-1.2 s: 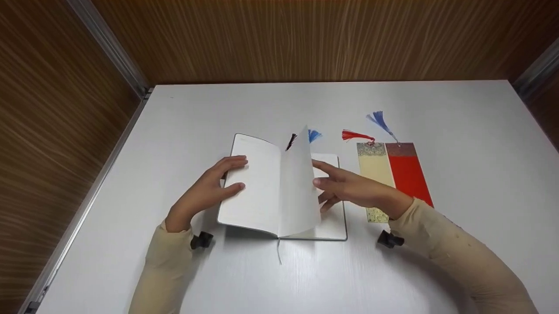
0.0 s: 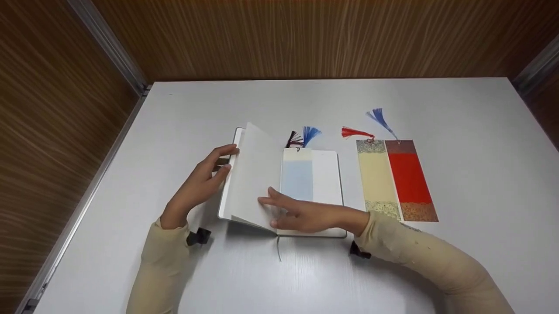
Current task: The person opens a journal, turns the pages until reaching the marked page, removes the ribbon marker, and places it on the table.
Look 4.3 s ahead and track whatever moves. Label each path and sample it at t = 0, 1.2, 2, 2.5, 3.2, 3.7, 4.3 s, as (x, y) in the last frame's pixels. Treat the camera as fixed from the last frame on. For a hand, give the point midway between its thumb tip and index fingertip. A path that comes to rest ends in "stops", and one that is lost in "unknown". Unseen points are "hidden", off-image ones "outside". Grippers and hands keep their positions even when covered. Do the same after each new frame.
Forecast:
pale blue and cream bookmark with dark tassel: (298, 188) (298, 188) (298, 188) (296, 190) (295, 189) (294, 189) (305, 179)
left hand: (240, 155) (251, 171) stops
right hand: (270, 209) (302, 172) (320, 175) (316, 176) (311, 175) (311, 174) (321, 167)

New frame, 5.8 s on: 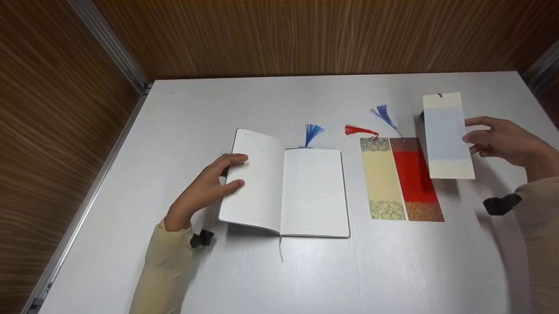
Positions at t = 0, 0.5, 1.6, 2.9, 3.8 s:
pale blue and cream bookmark with dark tassel: (448, 135) (455, 165) (451, 175) (451, 176) hidden
right hand: (465, 129) (468, 155) (467, 172) (467, 161) (404, 122)

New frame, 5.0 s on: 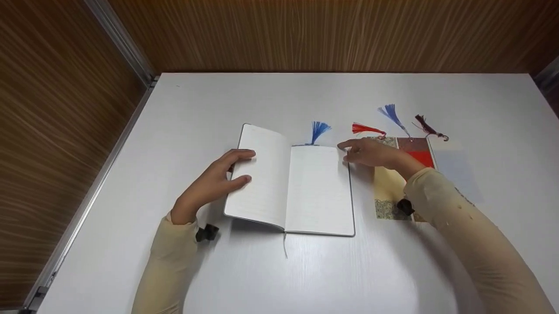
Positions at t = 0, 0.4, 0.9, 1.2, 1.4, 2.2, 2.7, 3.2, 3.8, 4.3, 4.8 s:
right hand: (345, 151) (346, 149) (344, 157) (337, 156) (334, 162) (296, 177) (279, 199) (279, 204) (314, 164) (335, 146) (337, 148)

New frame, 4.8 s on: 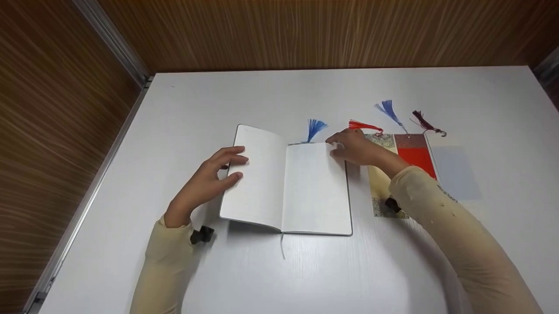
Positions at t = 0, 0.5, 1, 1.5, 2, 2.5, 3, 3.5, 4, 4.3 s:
left hand: (250, 167) (249, 168) (250, 166) (249, 163) (250, 163) (253, 160) (257, 147) (261, 160) (255, 164) (254, 164)
right hand: (334, 146) (334, 144) (337, 142) (333, 166) (319, 171) (306, 167) (278, 185) (277, 197) (308, 165) (318, 150)

